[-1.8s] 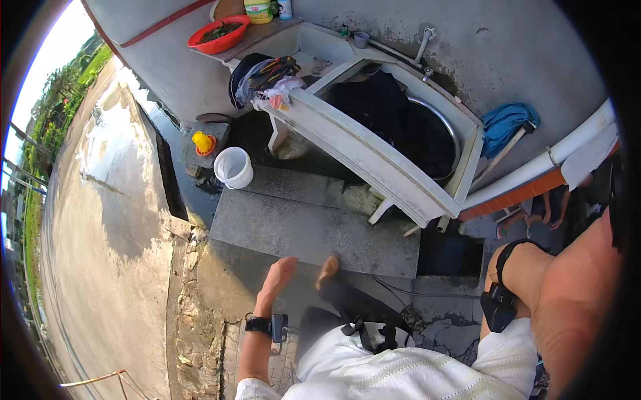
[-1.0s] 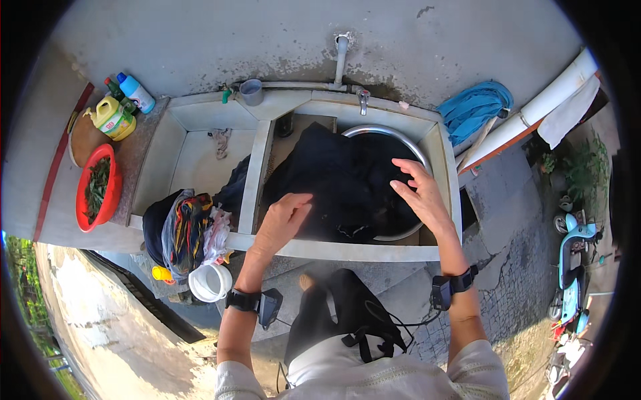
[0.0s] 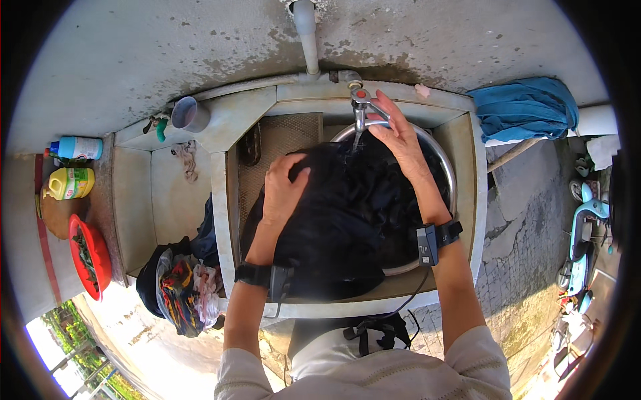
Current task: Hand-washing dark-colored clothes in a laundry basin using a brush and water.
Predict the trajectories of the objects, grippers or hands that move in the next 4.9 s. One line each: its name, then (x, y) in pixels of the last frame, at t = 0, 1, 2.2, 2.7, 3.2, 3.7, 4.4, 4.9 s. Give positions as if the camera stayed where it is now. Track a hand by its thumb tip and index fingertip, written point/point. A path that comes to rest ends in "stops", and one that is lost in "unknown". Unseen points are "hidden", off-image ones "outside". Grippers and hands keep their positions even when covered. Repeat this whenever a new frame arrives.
black garment: (319, 220) (323, 243) (325, 240) (335, 238) (332, 245) (337, 240) (326, 246) (322, 242)
left hand: (308, 168)/(303, 156) (326, 224)/(312, 196) (304, 268)/(289, 244) (303, 272)/(302, 240) (312, 272)/(319, 254) (337, 270)/(337, 262) (297, 297)/(296, 294) (305, 299)/(297, 290)
right hand: (373, 125)/(378, 93) (356, 178)/(360, 171) (399, 200)/(401, 184) (423, 183)/(425, 176) (394, 199)/(403, 185) (428, 160)/(430, 164) (429, 194)/(431, 181) (369, 191)/(374, 180)

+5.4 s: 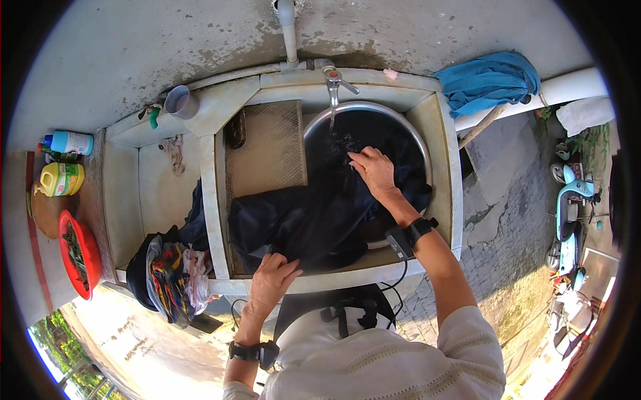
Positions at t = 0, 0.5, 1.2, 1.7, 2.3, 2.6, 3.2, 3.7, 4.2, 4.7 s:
black garment: (306, 220) (299, 219) (283, 209) (286, 178) (280, 184) (265, 163) (265, 163) (288, 192) (287, 196) (289, 190)
wooden scrub brush: (235, 129) (235, 129) (298, 125) (362, 142) (348, 138) (273, 182) (372, 168) (361, 153) (270, 151) (295, 119)
left hand: (299, 273)/(296, 263) (289, 295)/(290, 292) (266, 275)/(252, 275) (241, 126)/(219, 104) (250, 155)/(248, 139) (193, 113)/(186, 106) (195, 112)/(186, 94) (282, 184)/(268, 169) (302, 263)/(300, 242) (297, 264)/(300, 246)
right hand: (354, 164)/(353, 155) (318, 105)/(328, 93) (305, 116)/(298, 126) (351, 136)/(370, 135) (339, 152)/(356, 138) (280, 199)/(284, 167) (363, 171)/(377, 156) (355, 162)/(369, 146) (260, 163)/(254, 141) (284, 118)/(285, 99)

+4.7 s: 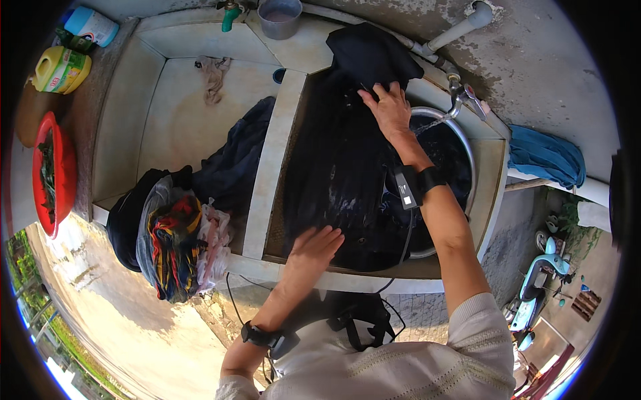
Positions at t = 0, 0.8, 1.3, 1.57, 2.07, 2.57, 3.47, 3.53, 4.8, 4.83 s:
black garment: (340, 170) (334, 180) (339, 185) (337, 162) (339, 158) (339, 165) (352, 180) (347, 178) (340, 158) (340, 163)
wooden scrub brush: (379, 100) (346, 156) (320, 137) (304, 210) (328, 231) (348, 220) hidden hidden (324, 194) (327, 165)
left hand: (331, 254)/(342, 236) (321, 252)/(330, 236) (337, 267)/(349, 257) (337, 266)/(347, 257) (337, 263)/(344, 256) (336, 263)/(342, 257) (347, 178)/(346, 142) (346, 173)/(346, 140) (324, 257)/(339, 241) (326, 257)/(340, 240)
right hand: (362, 93)/(370, 74) (336, 169)/(331, 143) (311, 148)/(305, 124) (305, 199)/(294, 173) (325, 224)/(312, 201) (343, 225)/(333, 203) (398, 145)/(406, 131) (399, 141)/(407, 129) (318, 207)/(306, 184) (322, 176)/(314, 151)

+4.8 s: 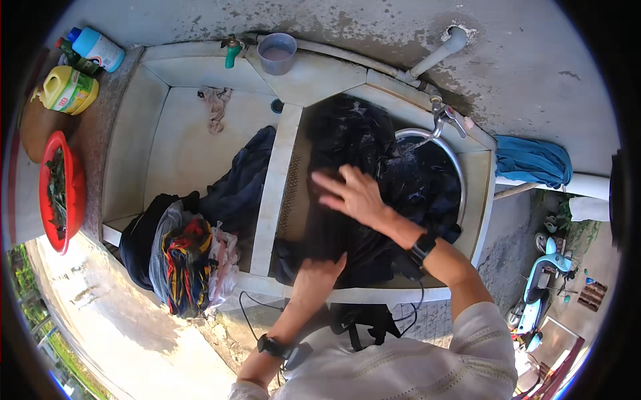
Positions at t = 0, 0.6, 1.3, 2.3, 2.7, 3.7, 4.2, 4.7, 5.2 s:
black garment: (344, 185) (349, 192) (346, 181) (359, 190) (342, 192) (344, 203) (348, 203) (339, 202) (327, 201)
wooden scrub brush: (332, 187) (348, 109) (337, 243) (334, 244) (333, 245) (332, 168) (361, 156) (407, 167) (335, 229)
left hand: (331, 272)/(344, 257) (334, 271)/(349, 255) (331, 272)/(346, 256) (351, 187)/(360, 167) (330, 281)/(341, 267) (339, 277)/(346, 267) (337, 272)/(342, 263) (299, 266)/(293, 258) (331, 269)/(340, 255)
right hand: (327, 197)/(320, 174) (331, 117)/(334, 98) (335, 237)/(327, 212) (387, 165)/(403, 159) (335, 246)/(329, 216) (327, 182)/(320, 158) (351, 171)/(347, 148) (397, 164)/(404, 151) (335, 230)/(331, 204)

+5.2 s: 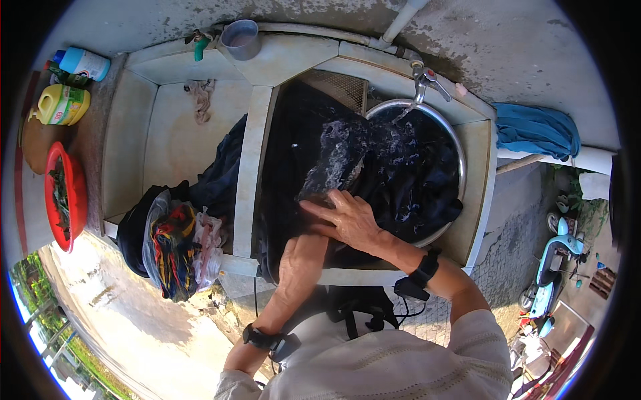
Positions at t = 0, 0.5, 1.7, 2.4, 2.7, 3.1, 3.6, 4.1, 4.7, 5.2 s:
black garment: (311, 180) (310, 175) (320, 180) (304, 192) (314, 189) (321, 214) (326, 221) (325, 199) (340, 193) (343, 195)
wooden scrub brush: (319, 208) (329, 173) hidden (332, 188) (328, 91) (384, 163) (425, 162) (475, 111) (481, 163) (436, 186)
left hand: (319, 250)/(326, 235) (325, 249)/(325, 240) (348, 166)/(360, 149) (327, 224)/(343, 203) (315, 209)/(329, 192) (309, 206)/(295, 209) (236, 211)/(216, 208) (333, 254)/(338, 246) (349, 249)/(344, 242) (353, 134)/(354, 124)
right hand: (321, 210)/(313, 182) (326, 186)/(317, 162) (391, 144)/(401, 135) (323, 205)/(314, 177) (316, 93)/(326, 74) (374, 169)/(383, 144) (417, 164)/(413, 141) (462, 92)/(460, 81) (475, 157)/(483, 143) (426, 203)/(451, 167)

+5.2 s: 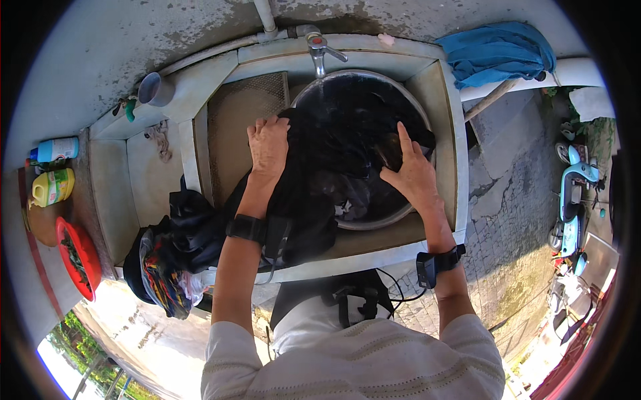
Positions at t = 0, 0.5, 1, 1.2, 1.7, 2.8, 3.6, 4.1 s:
black garment: (295, 190) (262, 180) (264, 189) (256, 186) (241, 181) (236, 186) (246, 193) (244, 190)
wooden scrub brush: (393, 153) (320, 100) (250, 131) (236, 104) (351, 117) (363, 172) (256, 100) (239, 97)
left hand: (288, 130)/(287, 119) (205, 108)/(195, 90) (299, 241)/(301, 222) (254, 242)/(256, 225) (196, 156)/(187, 139) (306, 228)/(293, 203) (309, 256)/(309, 239) (312, 259)/(310, 239)
right hand: (386, 174)/(404, 127) (303, 116)/(314, 70) (256, 150)/(248, 115) (236, 124)/(239, 92) (344, 124)/(358, 99) (347, 174)/(359, 147) (249, 122)/(243, 101) (229, 117)/(225, 98)

